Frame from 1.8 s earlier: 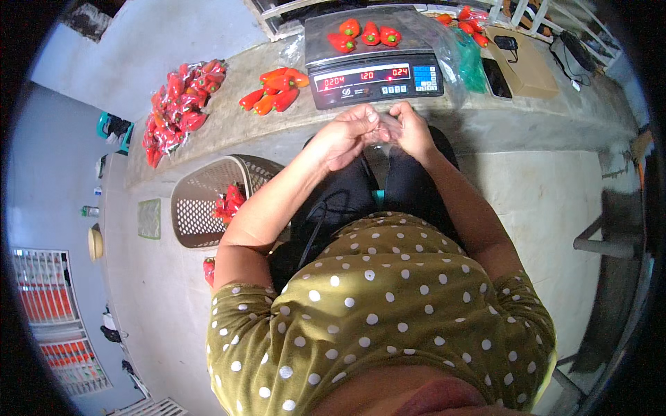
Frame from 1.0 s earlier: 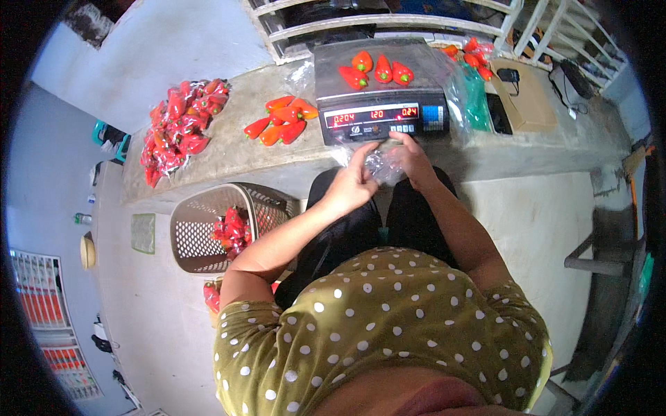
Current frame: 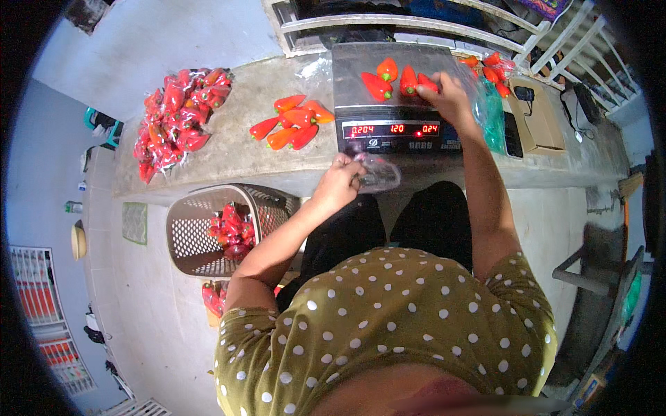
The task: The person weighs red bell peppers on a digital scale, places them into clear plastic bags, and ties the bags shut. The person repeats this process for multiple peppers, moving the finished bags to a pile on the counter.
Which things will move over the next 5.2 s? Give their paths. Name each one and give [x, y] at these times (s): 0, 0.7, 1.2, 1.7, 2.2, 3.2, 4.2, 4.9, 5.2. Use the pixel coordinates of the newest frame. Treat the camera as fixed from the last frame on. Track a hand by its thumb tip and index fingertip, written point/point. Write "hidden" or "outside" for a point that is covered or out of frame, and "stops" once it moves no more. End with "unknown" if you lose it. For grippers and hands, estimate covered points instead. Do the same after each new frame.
clear plastic bag: [375, 173] [363, 161] [361, 136] [310, 131] [313, 133] [302, 126] [250, 116] [246, 141] [259, 145]
red pepper: [408, 81] [368, 158] [365, 157] [309, 154] [314, 155] [298, 157] [260, 146] [240, 160] [246, 161]
red pepper: [377, 86] [377, 86] [377, 86] [370, 80] [315, 103] [305, 141] [262, 124] [240, 136] [248, 139]
red pepper: [427, 84] [427, 84] [427, 84] [427, 84] [427, 84] [411, 70] [235, 144] stops
left hand: [355, 181]/[361, 171] [358, 163]/[370, 148] [336, 137]/[351, 114] [306, 126]/[316, 101] [297, 133]/[309, 108] [273, 134]/[287, 103] [210, 107]/[213, 82] [259, 160]/[251, 140] [282, 186]/[284, 159]
right hand: [421, 90]/[435, 77] [373, 163]/[363, 147] [378, 130]/[376, 127] [372, 84]/[379, 69] [321, 118]/[308, 91] [409, 78]/[417, 62] [375, 64]/[373, 43] [496, 108]/[500, 100] [484, 130]/[484, 122]

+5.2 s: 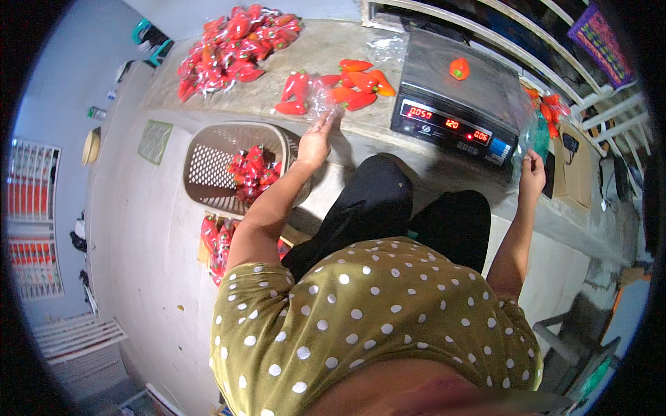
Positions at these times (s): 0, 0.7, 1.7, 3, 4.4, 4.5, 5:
clear plastic bag: [308, 98] [321, 45] [354, 122] [288, 78] stops
red pepper: [291, 108] [331, 99] [366, 156] [271, 83] stops
red pepper: [301, 87] [322, 89] [381, 160] [291, 70] stops
red pepper: [289, 87] [305, 64] hidden [281, 66] stops
orange-red pepper: [360, 80] hidden hidden [359, 77] [481, 87] stops
deep red pepper: [361, 101] hidden hidden hidden [355, 84] [360, 72] [441, 66]
left hand: [321, 141]/[332, 116] [236, 6]/outside [325, 143]/[333, 128] [364, 92]/[370, 74] [348, 98]/[346, 80] [358, 85]/[351, 65] [446, 82]/[422, 54]
right hand: [527, 157]/[529, 150] [298, 84]/[306, 59] [363, 153]/[358, 150] [469, 176]/[470, 172] [516, 135]/[534, 123] [512, 175]/[528, 163] [464, 200]/[475, 185]

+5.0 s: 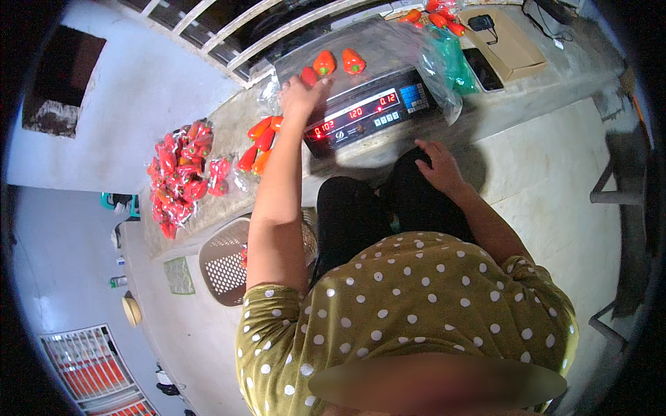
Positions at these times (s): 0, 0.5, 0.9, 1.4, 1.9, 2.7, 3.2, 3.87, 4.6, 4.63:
clear plastic bag: hidden hidden hidden hidden [431, 88] [429, 42] [466, 11] [387, 127] [331, 208] [333, 209]
stack of clear plastic bags: [437, 78] [437, 78] [437, 78] [437, 78] [436, 95] [410, 47] [400, 38] [427, 61] stops
left hand: [326, 83]/[294, 78] [316, 88]/[281, 81] [317, 92]/[285, 82] [363, 94]/[357, 75] [418, 66]/[412, 67] [388, 23]/[382, 30] [394, 13]/outside [371, 104]/[371, 110] [266, 230]/[280, 235] [267, 230]/[281, 235]
right hand: [420, 163]/[419, 142] [419, 160]/[419, 139] [421, 157]/[421, 139] [439, 73]/[447, 64] [418, 62]/[428, 56] [461, 16]/[459, 15] [507, 13]/[502, 13] [416, 140]/[422, 99] [382, 163]/[381, 163] [383, 162]/[383, 162]

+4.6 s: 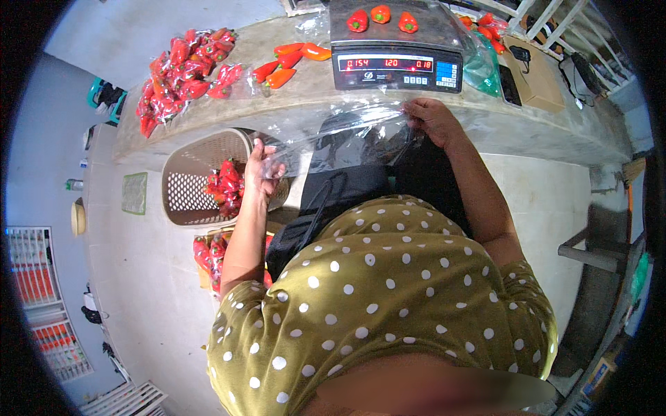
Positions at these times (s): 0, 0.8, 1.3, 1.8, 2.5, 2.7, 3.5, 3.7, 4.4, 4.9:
clear plastic bag: [338, 137] [344, 147] [333, 142] [328, 146] [372, 136] [385, 125] [393, 127] [382, 126] [386, 114] [371, 96]
left hand: [258, 140]/[270, 151] [266, 146]/[272, 149] [258, 138]/[264, 139] [254, 134]/[260, 139] [379, 107]/[372, 111] [381, 108]/[371, 112] [387, 107]/[379, 108] [385, 96]/[372, 103] [378, 114]/[377, 116] [339, 92]/[340, 91]
right hand: [405, 110]/[402, 112] [406, 113]/[405, 118] [392, 108]/[387, 114] [396, 108]/[387, 114] [388, 120]/[386, 128] [403, 89]/[407, 94] [411, 104]/[413, 73] [394, 115]/[386, 114] [391, 106]/[386, 109] [405, 107]/[396, 100]

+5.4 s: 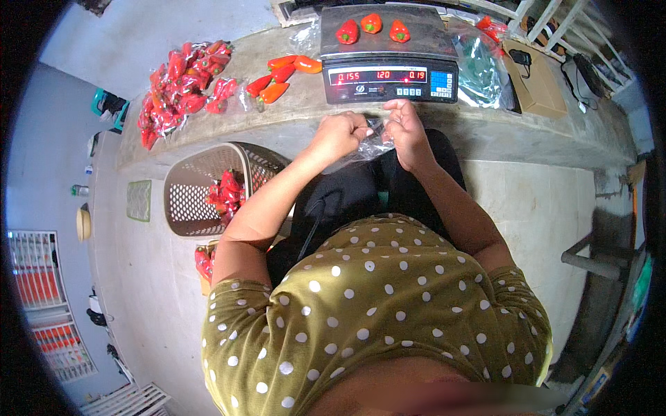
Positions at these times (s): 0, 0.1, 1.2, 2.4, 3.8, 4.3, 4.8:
orange-red pepper: [400, 32] [400, 32] [400, 32] [400, 32] [356, 56] [393, 71] [431, 80]
clear plastic bag: [366, 144] [367, 144] [355, 137] [358, 131] [342, 69] [366, 57] [386, 48]
left hand: [368, 133]/[363, 126] [368, 130]/[363, 124] [351, 114]/[344, 114] [348, 110]/[354, 112] [351, 63]/[356, 35] [360, 57]/[355, 39] [367, 57]/[365, 36]
right hand: [384, 124]/[384, 110] [380, 128]/[381, 112] [363, 125]/[366, 116] [373, 134]/[366, 132] [360, 67]/[344, 48] [412, 70]/[380, 59] [441, 82]/[409, 59]

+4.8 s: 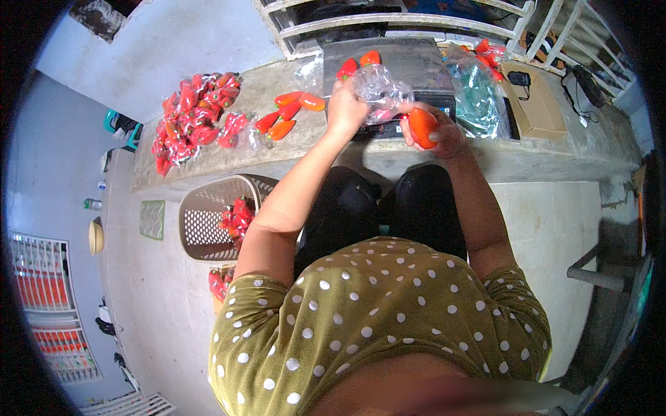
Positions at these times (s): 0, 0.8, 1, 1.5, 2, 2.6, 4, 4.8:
small orange-red pepper: [370, 59] [370, 59] [370, 59] [373, 65] [350, 29] [303, 59] [351, 139] [363, 202]
orange-red pepper: [423, 127] [406, 124] [383, 113] [307, 85] [295, 75] [281, 63] [314, 143] [329, 209]
deep red pepper: [347, 69] [347, 69] [347, 69] [347, 69] [347, 69] [347, 69] [324, 112] [332, 163]
clear plastic bag: [382, 94] [398, 101] [392, 114] [313, 67] [330, 50] [292, 37] [335, 99] [335, 147]
left hand: [366, 100]/[363, 79] [391, 123]/[396, 93] [387, 128]/[391, 99] [285, 56]/[305, 43] [344, 22]/[356, 11] [272, 19]/[283, 4] [294, 53]/[315, 38] [331, 166]/[324, 128]
right hand: [431, 130]/[402, 107] [405, 102]/[395, 105] [391, 100]/[384, 92] [366, 53]/[380, 52] [352, 37]/[352, 21] [352, 71]/[335, 47] [342, 58]/[341, 57] [286, 89]/[285, 83]

